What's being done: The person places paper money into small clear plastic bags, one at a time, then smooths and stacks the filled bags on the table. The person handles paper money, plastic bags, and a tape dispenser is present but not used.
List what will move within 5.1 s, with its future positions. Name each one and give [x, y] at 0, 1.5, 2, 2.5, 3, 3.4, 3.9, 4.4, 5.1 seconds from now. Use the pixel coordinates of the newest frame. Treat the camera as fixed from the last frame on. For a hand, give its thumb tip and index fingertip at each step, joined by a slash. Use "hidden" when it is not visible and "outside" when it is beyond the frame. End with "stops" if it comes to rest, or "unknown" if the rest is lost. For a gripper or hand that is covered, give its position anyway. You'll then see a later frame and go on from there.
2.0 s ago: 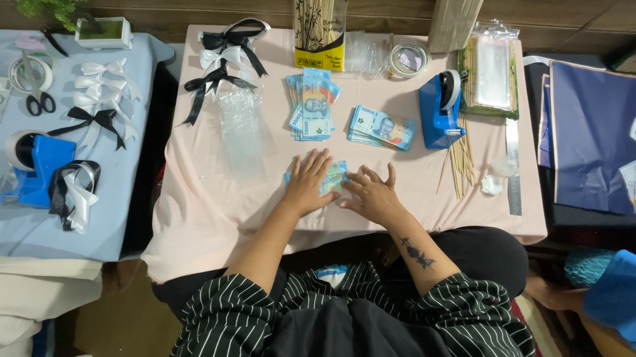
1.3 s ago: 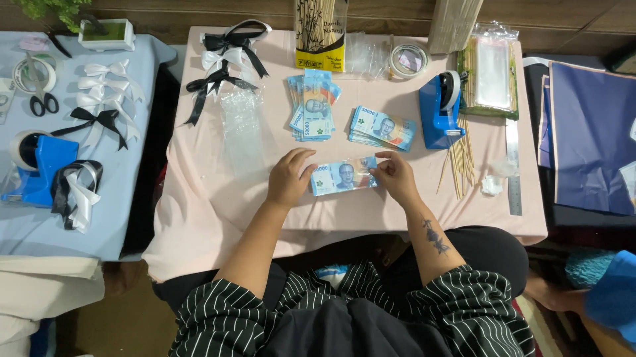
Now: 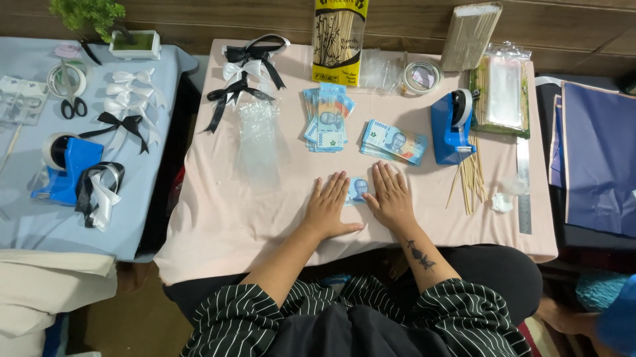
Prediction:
single blue banknote in a clear bag: [358, 190] [341, 134] [326, 123] hidden hidden hidden hidden hidden hidden
stack of bagged blue banknotes: [327, 118] [327, 118] [327, 118] [316, 118] [319, 123] [354, 158] [338, 186] [343, 184] [344, 184]
left hand: [362, 230]/[347, 180] [318, 189]/[302, 168] [317, 188]/[302, 166] [316, 190]/[301, 167] [315, 188]/[301, 167] [320, 194]/[300, 161] [334, 193]/[327, 186] [336, 196]/[315, 176] [323, 191]/[321, 184]
right hand: [362, 195]/[373, 167] [353, 117]/[362, 99] [318, 126]/[347, 117] [314, 132]/[332, 110] [318, 132]/[329, 114] [370, 161]/[362, 157] [363, 192]/[359, 179] [349, 197]/[365, 168] [389, 154]/[407, 109]

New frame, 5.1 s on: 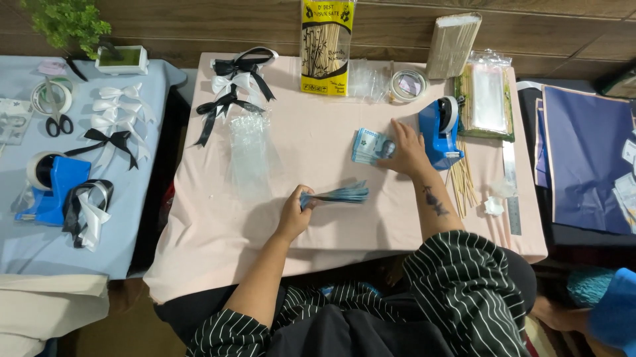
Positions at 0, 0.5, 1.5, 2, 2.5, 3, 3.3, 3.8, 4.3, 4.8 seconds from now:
stack of bagged blue banknotes: [335, 195] [334, 196] [174, 168] [211, 157] [337, 203] [339, 201] [353, 184] [404, 151] [408, 145] [408, 143]
stack of loose blue banknotes: [384, 150] [381, 153] [322, 146] [313, 150] stops
left hand: [315, 203]/[312, 196] [314, 202]/[311, 197] [182, 187]/[158, 194] [216, 176]/[193, 174] [318, 202]/[315, 197] [318, 203]/[312, 197] [325, 211]/[306, 182] [319, 206]/[310, 185] [316, 204]/[311, 189] [245, 197]/[249, 190]
right hand: [378, 164]/[393, 120] [380, 171]/[393, 142] [326, 145]/[319, 136] [320, 145]/[316, 120] [345, 221]/[375, 167] [355, 209]/[361, 187] [375, 187]/[374, 180] [410, 163]/[409, 159] [395, 167]/[392, 156] [392, 168]/[392, 156]

